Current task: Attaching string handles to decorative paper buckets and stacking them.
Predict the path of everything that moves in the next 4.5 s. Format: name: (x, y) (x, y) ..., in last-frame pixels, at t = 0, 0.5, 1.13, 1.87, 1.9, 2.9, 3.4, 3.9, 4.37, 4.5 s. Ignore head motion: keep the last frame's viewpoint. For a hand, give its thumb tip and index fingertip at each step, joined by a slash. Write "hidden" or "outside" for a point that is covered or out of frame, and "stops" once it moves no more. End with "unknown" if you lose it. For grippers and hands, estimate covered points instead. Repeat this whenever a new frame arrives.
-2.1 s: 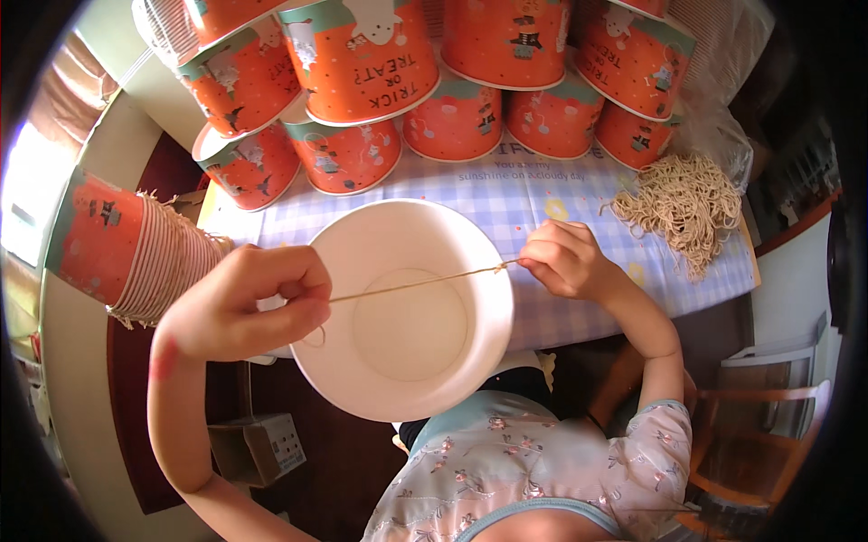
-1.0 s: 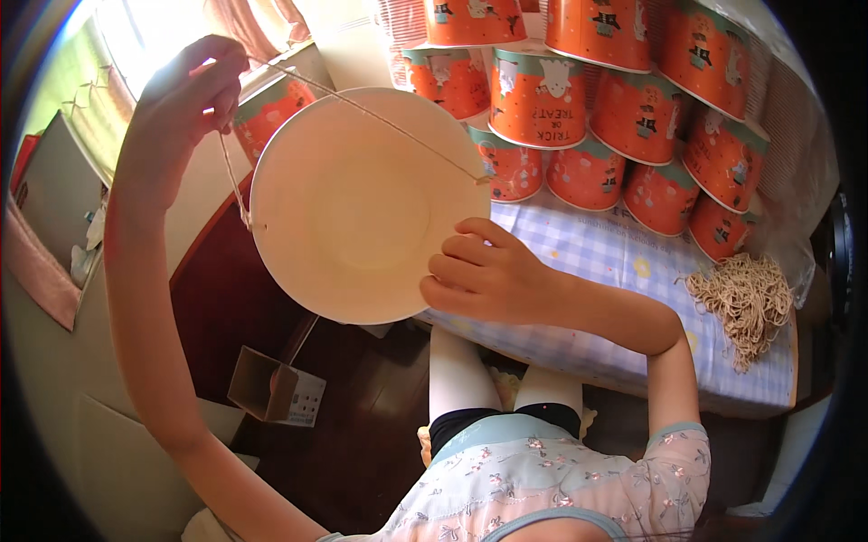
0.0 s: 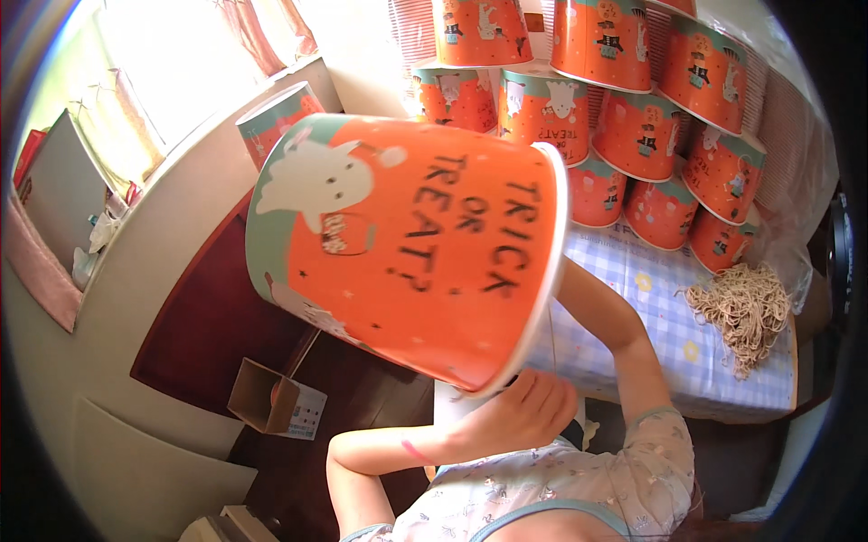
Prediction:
orange Halloween paper bucket: (407, 251) (413, 235) (450, 243) (357, 95) (342, 88) (257, 71) (252, 78) (250, 78) (254, 82) (254, 87)
twine string handle: (462, 201) (456, 228) (368, 243) hidden hidden hidden hidden hidden (253, 144) (254, 149)
left hand: (545, 400)/(553, 387) (487, 393)/(493, 377) (316, 278)/(290, 227) (273, 179)/(268, 140) (256, 168)/(247, 130) (229, 129)/(193, 112) (240, 120)/(209, 105) (239, 121)/(217, 110) (276, 167)/(275, 157) (276, 169)/(275, 160)
right hand: (477, 234)/(469, 240) (480, 208)/(479, 210) (430, 200)/(413, 199) (390, 68)/(376, 35) (381, 46)/(379, 24) (277, 91)/(313, 34) (265, 106)/(300, 40) (262, 100)/(298, 48) (263, 102)/(298, 58) (263, 103)/(296, 60)

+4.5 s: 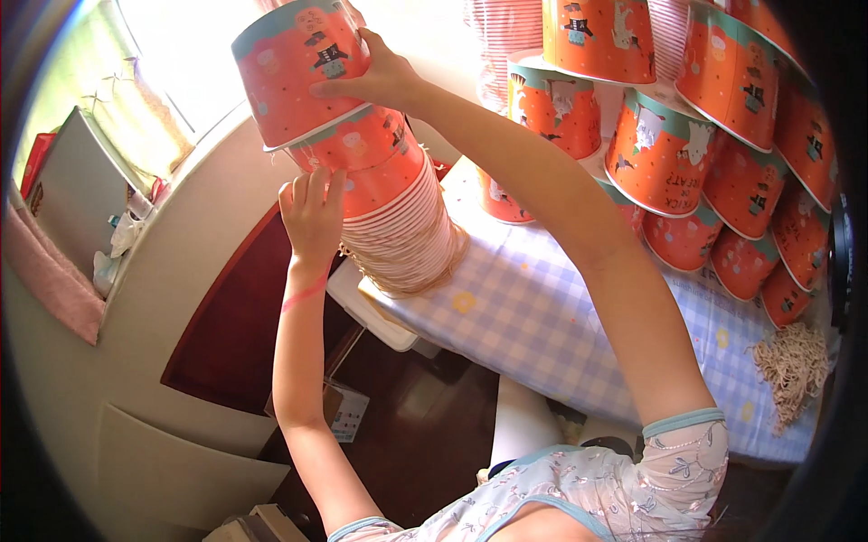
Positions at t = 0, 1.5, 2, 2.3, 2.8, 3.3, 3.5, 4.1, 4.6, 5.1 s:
orange Halloween paper bucket: (304, 73) (322, 105) (341, 129) (348, 135) (348, 140) (353, 141) (357, 158) (382, 137) stops
twine string handle: (306, 157) (353, 190) (360, 214) (365, 225) (366, 229) hidden hidden hidden hidden hidden
left hand: (338, 183)/(337, 172) (400, 203)/(399, 211) (408, 220)/(405, 223) (417, 227)/(415, 231) (419, 230)/(415, 234) (417, 235)/(418, 240) (420, 235)/(420, 243) (423, 248)/(419, 243) (513, 353)/(509, 337) (524, 339)/(514, 301)
right hand: (319, 96)/(359, 38) (364, 110)/(366, 51) (390, 140)/(387, 83) (399, 146)/(390, 94) (406, 155)/(386, 99) (262, 80)/(274, 52) (266, 138)/(281, 114) (288, 170)/(291, 125) (658, 395)/(682, 366) (651, 396)/(669, 360)

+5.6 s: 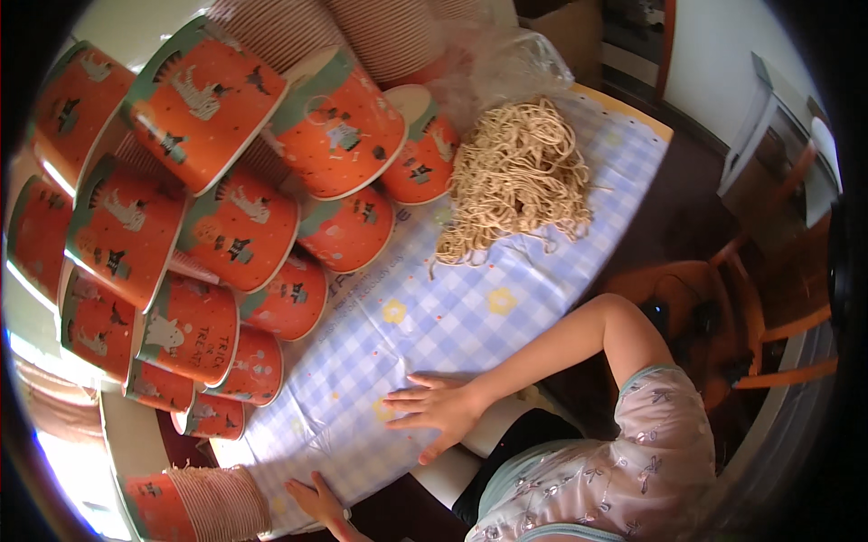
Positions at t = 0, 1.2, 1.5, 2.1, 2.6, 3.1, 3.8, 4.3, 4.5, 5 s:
orange Halloween paper bucket: hidden hidden hidden hidden hidden hidden hidden (53, 377) (228, 444) (289, 352)
left hand: (315, 473)/(289, 481) (311, 476)/(295, 464) (81, 355)/(71, 346) unknown
right hand: (428, 462)/(391, 424) (441, 444)/(392, 411) (114, 215)/(113, 176) unknown

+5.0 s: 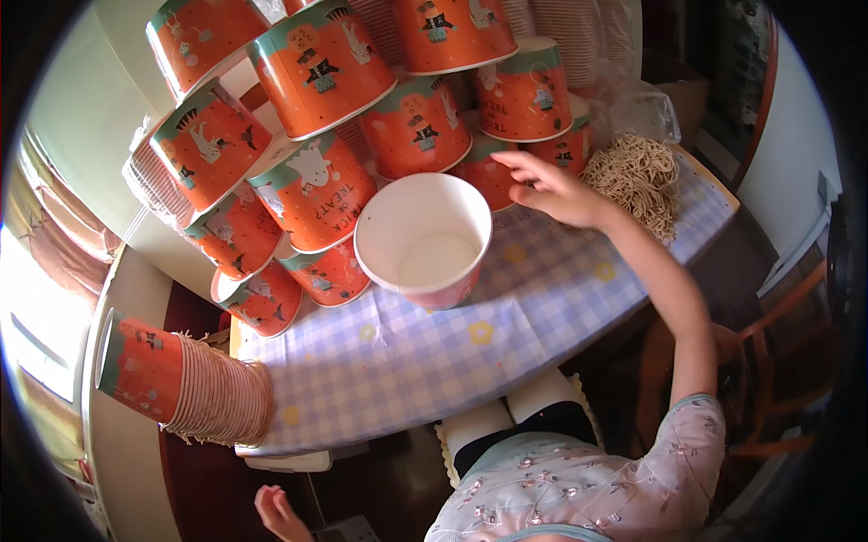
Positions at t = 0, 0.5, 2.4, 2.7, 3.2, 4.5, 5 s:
piece of twine: hidden hidden (610, 93) (509, 207) (518, 277) (568, 276) (705, 323)
left hand: (272, 492)/(266, 483) (412, 322)/(373, 288) (319, 444)/(329, 439) (318, 443)/(325, 434) (453, 381)/(437, 369) (426, 406)/(427, 392) (467, 397)/(465, 389)
right hand: (509, 198)/(493, 158) (492, 228)/(475, 219) (610, 61)/(596, 88) (523, 186)/(535, 205) (536, 375)/(530, 377) (667, 274)/(665, 287) (798, 330)/(789, 326)

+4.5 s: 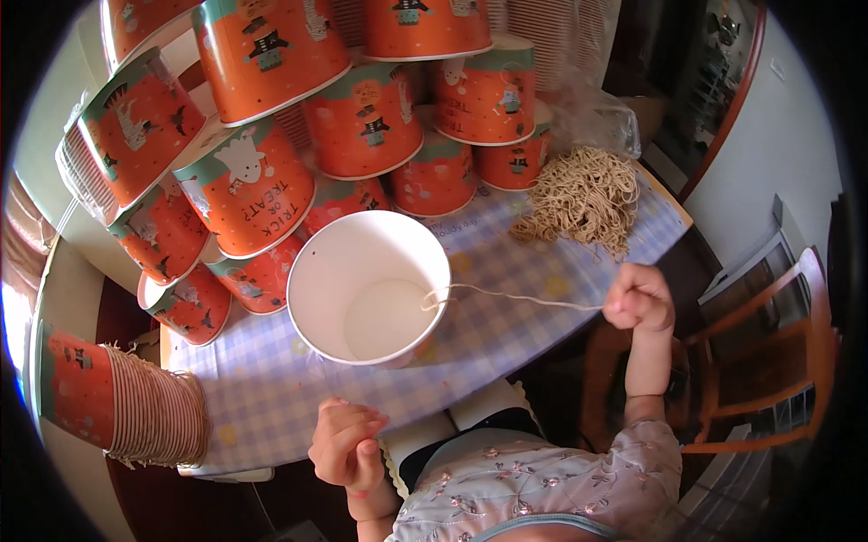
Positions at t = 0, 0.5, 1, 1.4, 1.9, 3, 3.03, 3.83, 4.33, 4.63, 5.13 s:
orange Halloween paper bucket: (369, 289) (369, 289) (369, 289) (369, 289) (369, 289) (423, 332) stops
piece of twine: (522, 298) (666, 347) (530, 426) (503, 423) (507, 414) (487, 361) (488, 362) (485, 367) (484, 369) (483, 371) (460, 369)
left hand: (375, 449)/(373, 428) (418, 436)/(414, 423) (417, 452)/(413, 437) (392, 455)/(387, 437) (288, 313)/(286, 310) (322, 339)/(325, 321) (323, 340)/(326, 321) (333, 346)/(335, 327) (333, 346)/(336, 328) (332, 346)/(334, 327) (329, 333)/(335, 331)
right hand: (632, 301)/(628, 312) (762, 357)/(752, 352) (553, 517)/(532, 521) outside/(545, 540) (569, 538)/outside (372, 322)/(377, 336) (368, 319)/(373, 333) (363, 324)/(375, 337) (364, 324)/(375, 336) (363, 320)/(373, 333) (350, 329)/(354, 336)

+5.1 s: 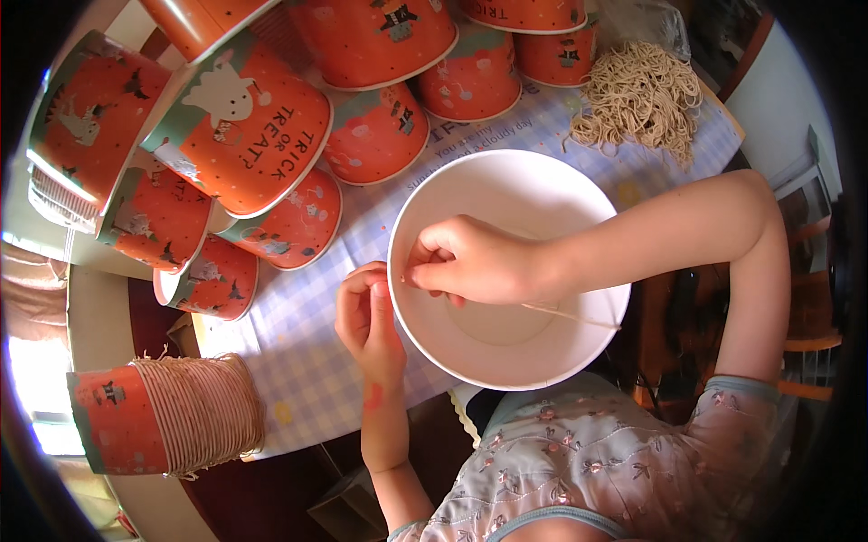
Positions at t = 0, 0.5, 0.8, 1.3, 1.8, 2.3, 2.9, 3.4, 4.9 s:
orange Halloween paper bucket: (509, 270) (512, 277) (510, 282) (515, 286) (521, 295) (530, 299) (534, 284) (518, 280) (520, 289)
piece of twine: (549, 310) (557, 310) (573, 301) (584, 288) (589, 284) (589, 285) (566, 248) (559, 312) (531, 296)
left hand: (382, 284)/(388, 280) (356, 273)/(353, 266) (373, 258)/(364, 254) (368, 258)/(358, 249) (386, 260)/(378, 243) (388, 259)/(375, 241) (430, 256)/(428, 249) (412, 233)/(420, 231) (417, 251)/(414, 233)
right hand: (410, 278)/(414, 283) (437, 281)/(447, 287) (449, 283)/(463, 279) (450, 264)/(461, 256) (428, 253)/(422, 241) (438, 257)/(417, 244) (448, 208)/(441, 195) (471, 291)/(477, 277) (433, 255)/(430, 251)

